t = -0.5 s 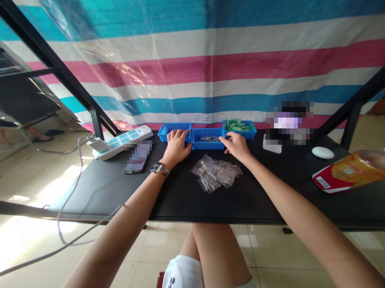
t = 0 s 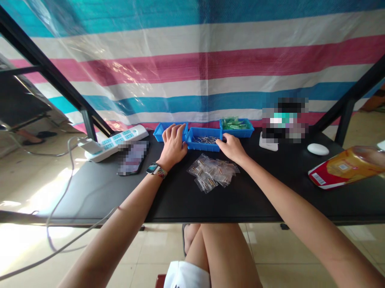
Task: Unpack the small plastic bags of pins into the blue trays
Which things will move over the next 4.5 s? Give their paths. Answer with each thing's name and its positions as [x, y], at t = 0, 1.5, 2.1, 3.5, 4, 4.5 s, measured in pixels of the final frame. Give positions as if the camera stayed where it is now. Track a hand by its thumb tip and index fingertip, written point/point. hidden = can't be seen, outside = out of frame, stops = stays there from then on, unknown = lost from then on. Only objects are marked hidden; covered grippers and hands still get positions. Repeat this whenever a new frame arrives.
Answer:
blue plastic tray: [204, 139] [220, 132] [216, 143] [219, 142] [225, 135] [238, 140]
left hand: [185, 144]/[187, 125] [220, 179]/[224, 160] [223, 184]/[221, 171] [225, 183]/[223, 167] [225, 190]/[229, 163] [224, 189]/[228, 161]
right hand: [217, 140]/[220, 144] [235, 142]/[232, 127] [232, 154]/[226, 133] [233, 151]/[228, 137] [237, 145]/[233, 132] [251, 149]/[248, 135]

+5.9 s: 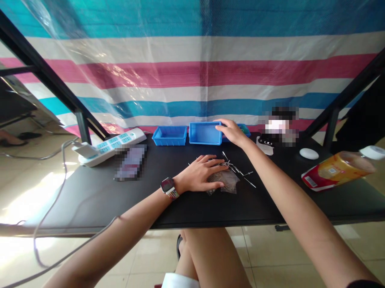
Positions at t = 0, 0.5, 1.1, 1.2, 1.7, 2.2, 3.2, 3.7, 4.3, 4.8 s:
blue plastic tray: [244, 131] [244, 131] [244, 131] [244, 131] [244, 131] [244, 131] [244, 131] [244, 131] [235, 133] [236, 134]
left hand: [224, 188]/[230, 169] [224, 187]/[229, 169] [224, 186]/[228, 170] [224, 186]/[228, 170] [224, 186]/[227, 171] [223, 186]/[222, 174] [223, 185]/[221, 174] [224, 185]/[229, 170] [224, 181]/[227, 171] [223, 178]/[226, 170]
right hand: [215, 128]/[212, 124] [210, 124]/[212, 125] [204, 125]/[205, 125] [196, 129]/[198, 129] [190, 137]/[193, 131] [180, 144]/[181, 131] [183, 141]/[183, 135] [227, 118]/[222, 118] [235, 128]/[229, 124] [237, 129]/[231, 128]

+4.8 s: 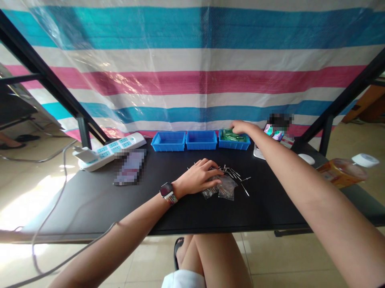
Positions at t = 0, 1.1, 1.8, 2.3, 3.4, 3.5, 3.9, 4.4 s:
blue plastic tray: [234, 140] [241, 161] [248, 160] [243, 154] [241, 144] [239, 149] [235, 141] [234, 140]
right hand: [236, 134]/[230, 133] [244, 153]/[237, 149] [256, 154]/[249, 145] [249, 153]/[241, 142] [255, 146]/[249, 131] [252, 141]/[247, 134] [244, 135]/[240, 132] [237, 132]/[235, 129]

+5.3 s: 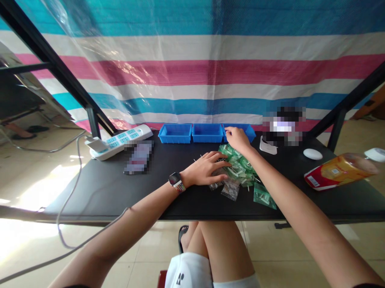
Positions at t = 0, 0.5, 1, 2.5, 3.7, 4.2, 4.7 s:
pile of small plastic bags of pins: [235, 171] [235, 171] [235, 171] [234, 168] [217, 163] [216, 165] [214, 165]
left hand: [228, 179]/[232, 167] [228, 179]/[233, 167] [226, 179]/[226, 169] [220, 174]/[223, 154] [215, 199]/[212, 162] [217, 193]/[220, 162] [219, 194]/[220, 161]
right hand: [228, 132]/[224, 129] [227, 131]/[224, 128] [178, 142]/[177, 130] [245, 187]/[256, 161] [214, 180]/[214, 159] [218, 176]/[217, 150] [216, 178]/[212, 152]

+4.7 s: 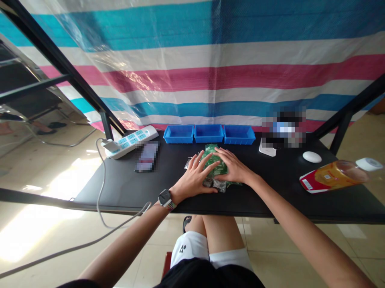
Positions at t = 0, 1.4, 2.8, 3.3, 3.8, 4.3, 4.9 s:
pile of small plastic bags of pins: [214, 166] [214, 169] [214, 169] [213, 168] [210, 161] [208, 157] [209, 157]
left hand: [217, 192]/[220, 162] [199, 143]/[199, 135] [198, 144]/[198, 132] [203, 190]/[213, 161] [209, 175]/[211, 157] [206, 160]/[207, 152] [206, 154]/[207, 147]
right hand: [215, 178]/[212, 153] [222, 142]/[221, 131] [222, 141]/[221, 128] [221, 196]/[213, 162] [213, 172]/[209, 159] [214, 159]/[209, 152] [213, 152]/[210, 148]

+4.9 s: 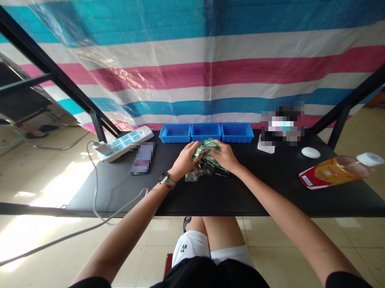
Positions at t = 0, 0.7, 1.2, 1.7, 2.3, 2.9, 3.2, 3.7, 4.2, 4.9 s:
pile of small plastic bags of pins: [206, 156] [208, 150] [205, 154] [205, 159] [204, 160] [203, 160] [203, 160] [202, 164] [206, 166] [209, 171]
left hand: [204, 154]/[205, 146] [204, 146]/[203, 143] [202, 149]/[199, 151] [199, 151]/[190, 154] [177, 155]/[174, 150] [191, 162]/[187, 146] [203, 177]/[194, 150] [209, 184]/[199, 157] [210, 191]/[201, 160] [214, 187]/[205, 164]
right hand: [211, 151]/[207, 148] [209, 142]/[206, 141] [205, 145]/[203, 144] [216, 147]/[213, 142] [228, 187]/[236, 164] [212, 168]/[218, 147] [208, 163]/[210, 145] [208, 170]/[206, 156] [205, 157]/[202, 146] [195, 156]/[191, 150]

